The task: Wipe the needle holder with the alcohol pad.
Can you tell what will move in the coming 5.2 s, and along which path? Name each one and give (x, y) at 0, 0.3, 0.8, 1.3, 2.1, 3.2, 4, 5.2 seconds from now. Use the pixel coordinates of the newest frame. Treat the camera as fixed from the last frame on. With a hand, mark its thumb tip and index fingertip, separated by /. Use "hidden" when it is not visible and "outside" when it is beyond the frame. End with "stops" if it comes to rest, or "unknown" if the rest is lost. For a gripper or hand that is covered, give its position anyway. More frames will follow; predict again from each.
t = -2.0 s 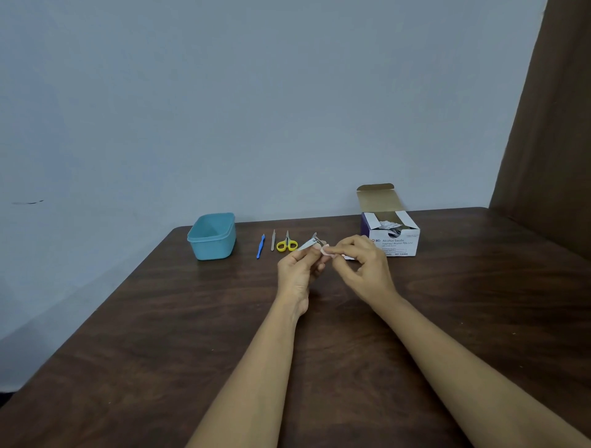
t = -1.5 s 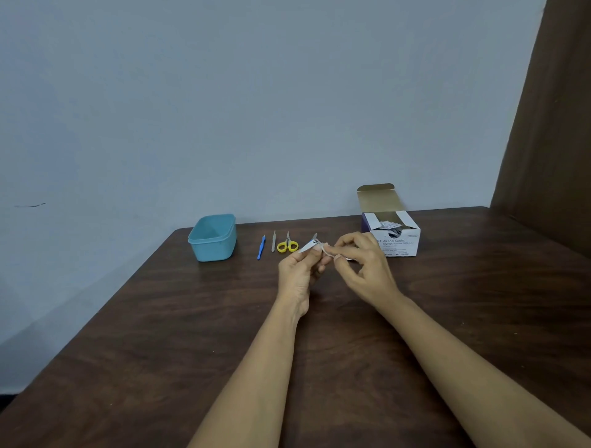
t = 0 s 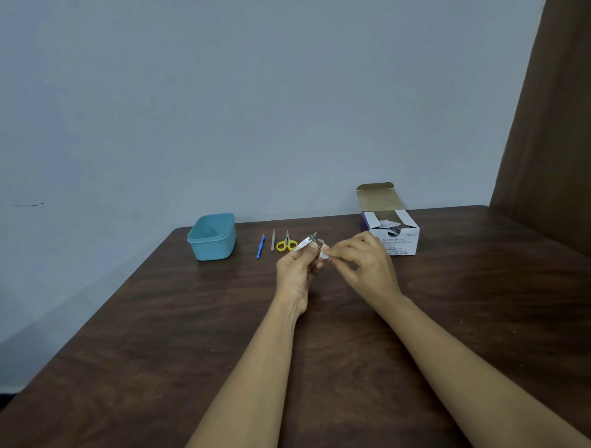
silver nail clipper: (307, 242) (306, 241) (338, 254) (342, 258) (346, 264) (332, 250) (335, 252) (330, 248)
white alcohol pad: (324, 252) (333, 252) (346, 233) (339, 245) (339, 251) (347, 243) (349, 254) (336, 254)
left hand: (319, 244)/(323, 244) (316, 244)/(320, 242) (340, 252)/(345, 259) (344, 256)/(347, 264) (349, 263)/(349, 269) (332, 248)/(332, 250) (336, 252)/(340, 255) (330, 249)/(335, 249)
right hand: (331, 253)/(329, 251) (338, 252)/(333, 247) (347, 230)/(346, 228) (350, 241)/(336, 242) (341, 254)/(336, 251) (341, 244)/(344, 244) (347, 261)/(354, 261) (336, 254)/(333, 252)

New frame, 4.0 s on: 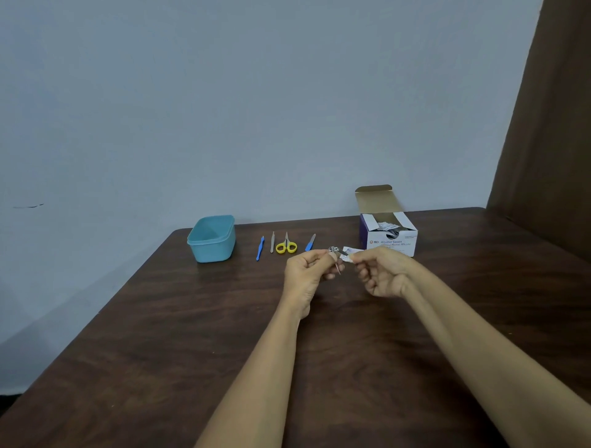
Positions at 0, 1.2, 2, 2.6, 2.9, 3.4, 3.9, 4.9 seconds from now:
silver nail clipper: (334, 255) (329, 251) (326, 248) (334, 250) (335, 254) (335, 253) (344, 248) (344, 251)
white alcohol pad: (348, 257) (335, 256) (333, 259) (339, 257) (331, 268) (336, 260) (340, 252) (347, 249)
left hand: (335, 255)/(339, 257) (329, 251)/(334, 252) (327, 251)/(331, 251) (333, 251)/(336, 250) (332, 251)/(335, 249) (332, 252)/(332, 249) (340, 260)/(340, 260) (340, 265)/(345, 268)
right hand: (346, 263)/(353, 264) (335, 257)/(332, 254) (332, 258)/(331, 254) (334, 256)/(335, 257) (326, 265)/(329, 269) (329, 251)/(327, 261) (339, 248)/(334, 252) (343, 246)/(341, 257)

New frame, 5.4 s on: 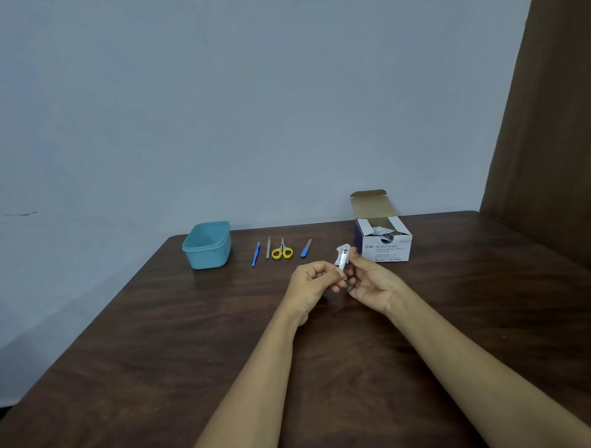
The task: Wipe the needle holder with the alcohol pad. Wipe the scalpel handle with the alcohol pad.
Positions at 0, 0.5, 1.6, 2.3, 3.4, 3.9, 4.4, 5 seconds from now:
silver nail clipper: (344, 259) (341, 257) (331, 253) (240, 234) hidden hidden hidden hidden
white alcohol pad: (343, 251) (341, 250) (330, 257) (283, 244) (269, 256) (270, 255) (301, 238) (326, 235)
left hand: (341, 274)/(346, 278) (339, 273)/(345, 277) (329, 266)/(334, 269) (236, 245)/(243, 251) (209, 246)/(209, 243) (212, 243)/(209, 246) (240, 188)/(237, 202) (305, 247)/(294, 248)
right hand: (344, 250)/(340, 256) (342, 249)/(335, 256) (331, 254)/(329, 258) (284, 242)/(283, 247) (270, 251)/(269, 256) (270, 249)/(270, 255) (302, 237)/(301, 239) (325, 234)/(327, 238)

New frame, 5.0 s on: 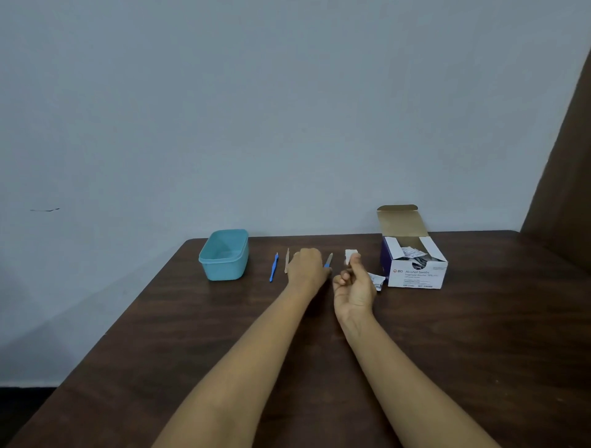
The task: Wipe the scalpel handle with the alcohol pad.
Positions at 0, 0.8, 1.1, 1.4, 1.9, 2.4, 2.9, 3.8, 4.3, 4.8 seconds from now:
white alcohol pad: (351, 256) (347, 254) (341, 265) (341, 280) (343, 290) (342, 292) (341, 290) (350, 294) (330, 298) (325, 308)
blue-handled metal nail file: (328, 262) (319, 246) (323, 282) (324, 304) (328, 317) (327, 318) (329, 319) (336, 323) (332, 313) (329, 311)
left hand: (327, 265)/(314, 265) (307, 267)/(311, 267) (304, 302)/(311, 302) (307, 319)/(311, 319) (311, 333)/(313, 332) (312, 332)/(314, 332) (316, 332)/(319, 334) (323, 335)/(325, 336) (323, 333)/(329, 342) (325, 333)/(323, 344)
right hand: (350, 255)/(352, 260) (345, 254)/(346, 255) (339, 267)/(339, 267) (340, 283)/(341, 281) (342, 291)/(339, 289) (338, 288)/(338, 292) (338, 289)/(341, 291) (352, 286)/(346, 290) (333, 301)/(322, 301) (325, 303)/(322, 311)

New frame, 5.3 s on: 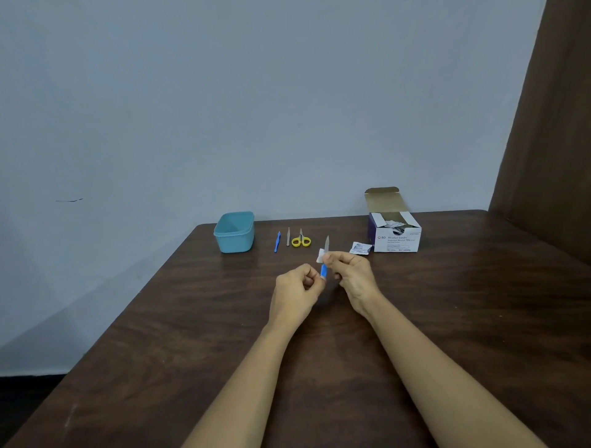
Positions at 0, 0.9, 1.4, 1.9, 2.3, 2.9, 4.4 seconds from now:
right hand: (323, 256)/(320, 256) (318, 257)/(317, 258) (326, 254)/(324, 253) (330, 251)/(324, 250) (329, 250)/(327, 251) (335, 246)/(332, 247) (316, 266)/(316, 266)

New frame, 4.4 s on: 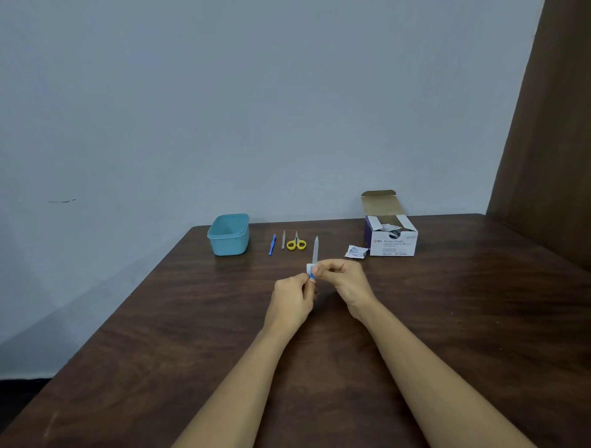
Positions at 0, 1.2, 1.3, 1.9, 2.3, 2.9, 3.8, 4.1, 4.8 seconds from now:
right hand: (310, 269)/(309, 269) (310, 268)/(306, 273) (307, 270)/(308, 275) (317, 260)/(308, 266) (307, 267)/(307, 274) (315, 256)/(310, 270) (312, 257)/(307, 259) (304, 265)/(301, 264) (313, 260)/(301, 260)

